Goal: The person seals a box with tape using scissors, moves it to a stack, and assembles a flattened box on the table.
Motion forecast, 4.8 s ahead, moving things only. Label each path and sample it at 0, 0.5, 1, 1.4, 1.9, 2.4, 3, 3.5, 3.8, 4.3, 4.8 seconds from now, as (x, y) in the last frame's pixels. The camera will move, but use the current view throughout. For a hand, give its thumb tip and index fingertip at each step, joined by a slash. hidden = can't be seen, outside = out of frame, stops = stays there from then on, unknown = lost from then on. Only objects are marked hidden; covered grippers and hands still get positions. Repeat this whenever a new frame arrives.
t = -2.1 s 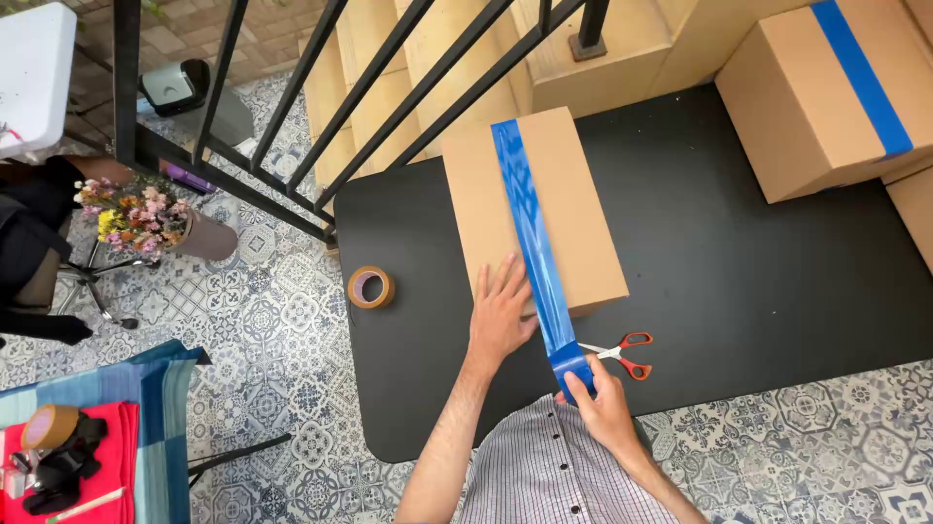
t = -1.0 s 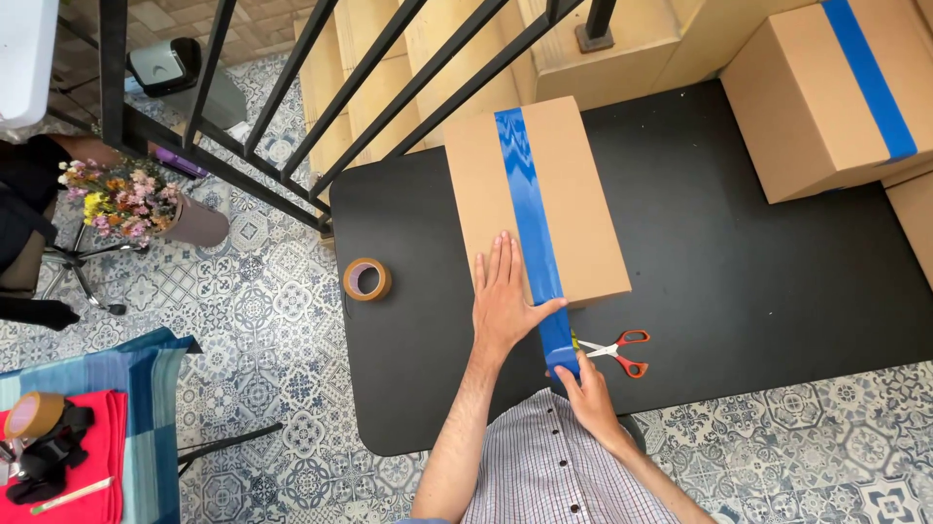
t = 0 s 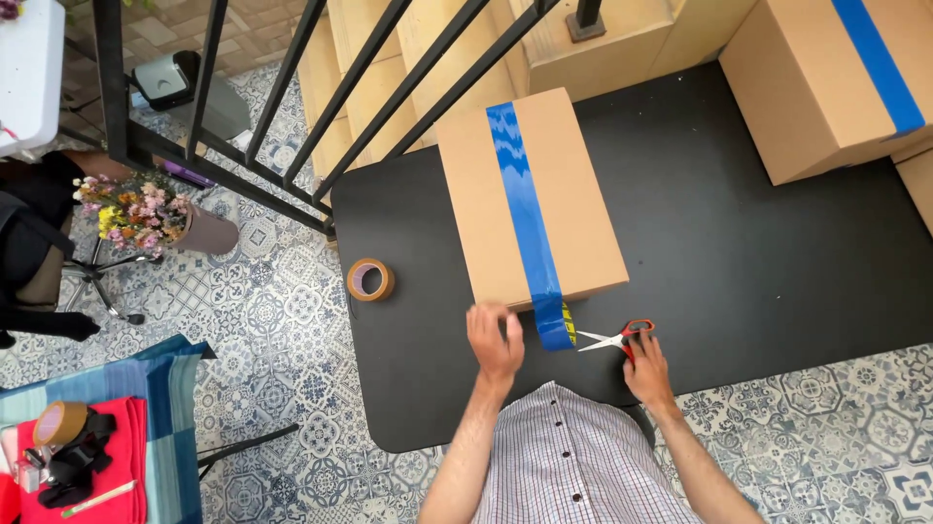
blue tape roll: (557, 330) (556, 343) (560, 345) (563, 350) (562, 353) (556, 355) (486, 359) (446, 368) stops
orange-handled scissors: (618, 341) (630, 345) (643, 341) (628, 320) (608, 319) (607, 317) (602, 341) (595, 354) stops
left hand: (513, 317)/(512, 320) (563, 336)/(572, 338) (566, 340)/(582, 353) (570, 343)/(584, 356) (572, 345)/(583, 358) (568, 347)/(576, 363) (512, 369)/(500, 379) (470, 370)/(458, 370) (501, 351)/(491, 365) (543, 310)/(547, 317) (542, 311)/(516, 335)
right hand: (627, 361)/(630, 338) (640, 365)/(644, 349) (651, 381)/(648, 345) (645, 355)/(648, 326) (630, 350)/(638, 327) (631, 343)/(631, 331) (609, 376)/(612, 351) (600, 364)/(605, 345) (587, 317)/(568, 318) (562, 306)/(560, 315) (559, 299)/(561, 311)

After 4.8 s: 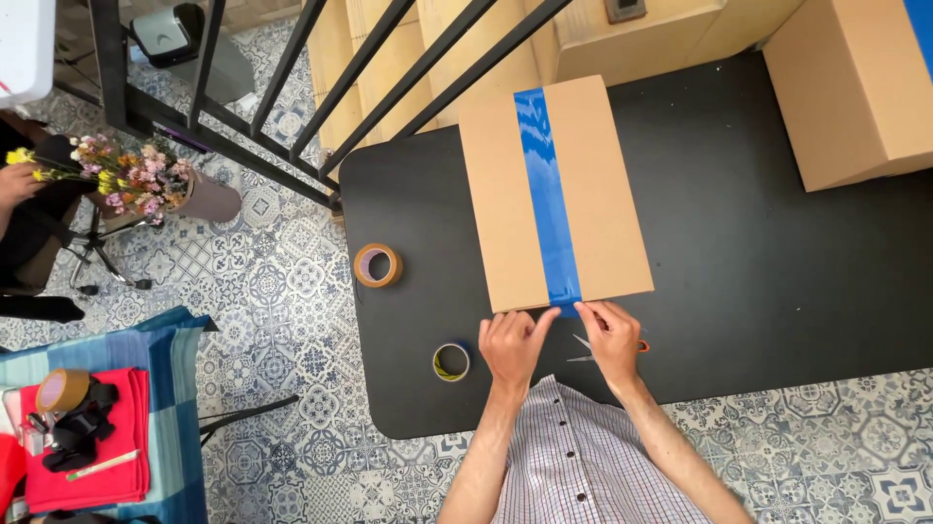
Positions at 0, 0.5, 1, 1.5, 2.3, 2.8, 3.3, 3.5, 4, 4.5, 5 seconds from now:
small cardboard box: (554, 194) (553, 194) (553, 193) (555, 193) (549, 199) (555, 201) (557, 204) (555, 199) (554, 206) (563, 197) (576, 218)
left hand: (559, 315)/(531, 338) (564, 307)/(529, 293) (564, 314)/(529, 295) (553, 308)/(530, 292) (508, 219)/(501, 192) (516, 228)/(506, 191) (511, 232)/(505, 192) (500, 229)/(502, 196) (502, 308)/(480, 272) (472, 289)/(486, 268) (489, 312)/(486, 304)
right hand: (578, 303)/(579, 315) (579, 307)/(604, 322) (574, 300)/(596, 272) (572, 301)/(598, 269) (554, 287)/(526, 264) (532, 163)/(501, 143) (572, 85)/(552, 59) (622, 166)/(615, 134) (621, 284)/(610, 277) (619, 313)/(635, 264) (600, 322)/(584, 294)

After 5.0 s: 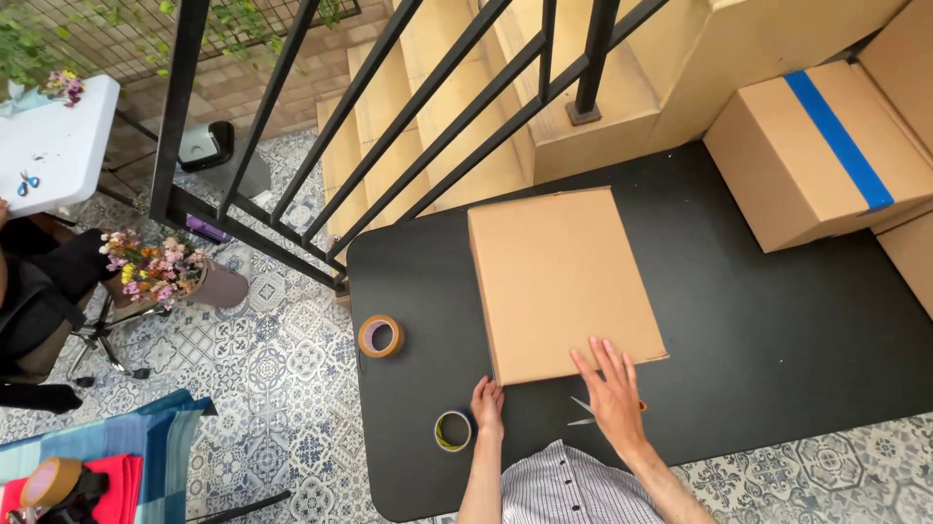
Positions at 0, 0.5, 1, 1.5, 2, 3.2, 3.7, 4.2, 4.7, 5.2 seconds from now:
small cardboard box: (563, 285) (556, 289) (549, 283) (545, 289) (525, 293) (535, 277) (539, 285) (540, 284) (537, 287) (540, 291)
left hand: (489, 381)/(486, 373) (506, 375)/(484, 352) (481, 373)/(482, 354) (482, 375)/(481, 367) (460, 404)/(459, 380) (530, 337)/(519, 335) (527, 324)/(516, 329) (519, 236)/(504, 216) (487, 233)/(481, 201) (518, 270)/(492, 246)
right hand: (593, 378)/(575, 350) (645, 380)/(679, 339) (637, 363)/(644, 354) (558, 388)/(562, 382) (533, 392)/(533, 383) (547, 335)/(547, 326) (540, 326)/(545, 327) (554, 321)/(550, 303) (579, 319)/(598, 283) (575, 321)/(589, 282)

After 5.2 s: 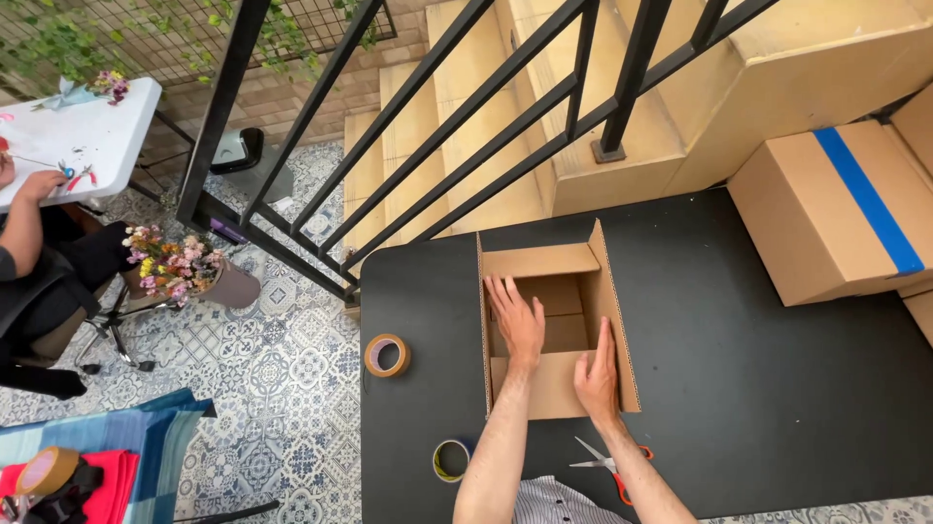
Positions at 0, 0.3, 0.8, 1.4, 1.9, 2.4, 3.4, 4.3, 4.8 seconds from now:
blue tape roll: (452, 460) (452, 460) (452, 460) (452, 460) (452, 460) (452, 460) (452, 460) (453, 395) (547, 360)
left hand: (533, 300)/(509, 274) (536, 319)/(514, 295) (532, 322)/(513, 294) (530, 323)/(514, 296) (553, 327)/(542, 300) (514, 358)/(491, 327) (517, 385)/(495, 353) (470, 409)/(464, 405) (560, 386)/(558, 368)
right hand: (587, 356)/(604, 318) (583, 357)/(590, 320) (623, 335)/(638, 299) (552, 367)/(564, 327) (550, 385)/(559, 344) (560, 374)/(557, 345) (548, 416)/(559, 342) (548, 413)/(560, 350) (545, 412)/(571, 348)

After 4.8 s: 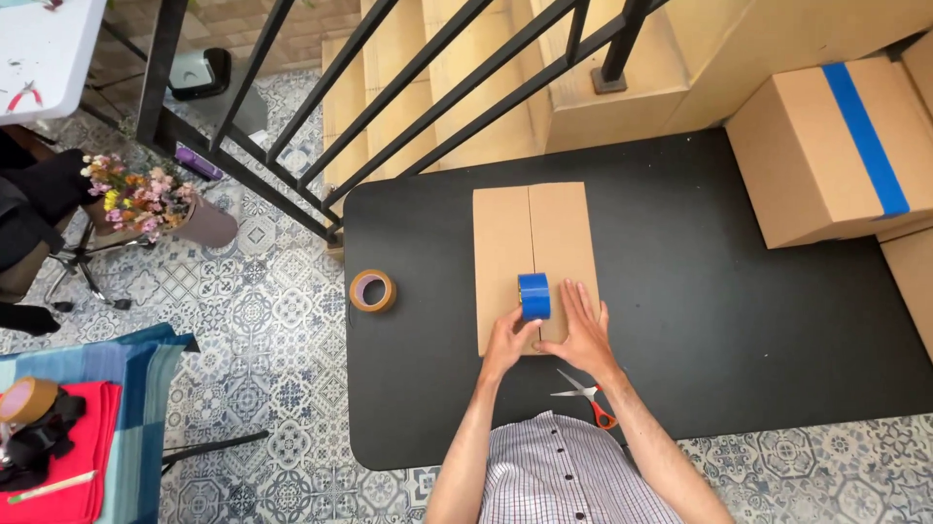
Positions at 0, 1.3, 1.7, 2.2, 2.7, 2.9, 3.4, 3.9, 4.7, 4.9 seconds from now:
blue tape roll: (534, 295) (535, 296) (534, 297) (537, 293) (540, 293) (537, 292) (539, 292) (535, 289) (540, 268) (533, 243)
left hand: (545, 322)/(544, 305) (545, 320)/(545, 316) (544, 325)/(546, 313) (539, 320)/(544, 314) (538, 322)/(546, 311) (535, 317)/(540, 321) (533, 321)/(542, 314) (545, 318)/(547, 306) (546, 276)/(537, 303) (544, 236)/(536, 277)
right hand: (529, 347)/(558, 286) (547, 326)/(548, 321) (541, 326)/(543, 317) (548, 344)/(540, 341) (557, 339)/(546, 338) (553, 358)/(542, 354) (556, 350)/(547, 349) (568, 292)/(568, 294) (540, 180)/(545, 180) (526, 165)/(527, 163)

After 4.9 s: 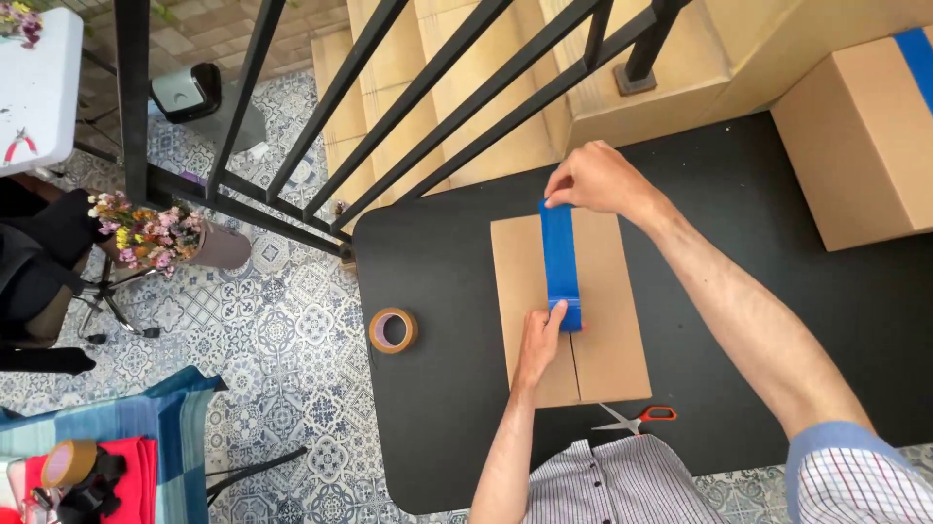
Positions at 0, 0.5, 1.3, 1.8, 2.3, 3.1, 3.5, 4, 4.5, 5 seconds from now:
small cardboard box: (569, 307) (569, 307) (569, 307) (564, 306) (562, 283) (568, 303) (566, 310) (567, 312) (566, 302) (566, 292)
blue tape roll: (564, 313) (564, 299) (564, 298) (564, 300) (565, 297) (563, 294) (563, 304) (573, 341) (578, 372) (596, 427)
left hand: (574, 293)/(569, 342) (554, 285)/(587, 322) (553, 278)/(588, 313) (550, 282)/(586, 316) (551, 282)/(586, 314) (543, 304)/(552, 306) (571, 411)/(585, 375) (577, 405)/(585, 374) (578, 394)/(575, 367) (566, 377)/(571, 350)
right hand: (546, 205)/(547, 203) (551, 182)/(549, 176) (540, 205)/(542, 203) (533, 221)/(540, 221) (546, 173)/(533, 211) (565, 312)/(551, 301) (554, 332)/(553, 317) (571, 354)/(566, 341) (583, 373)/(576, 368) (593, 426)/(588, 435)

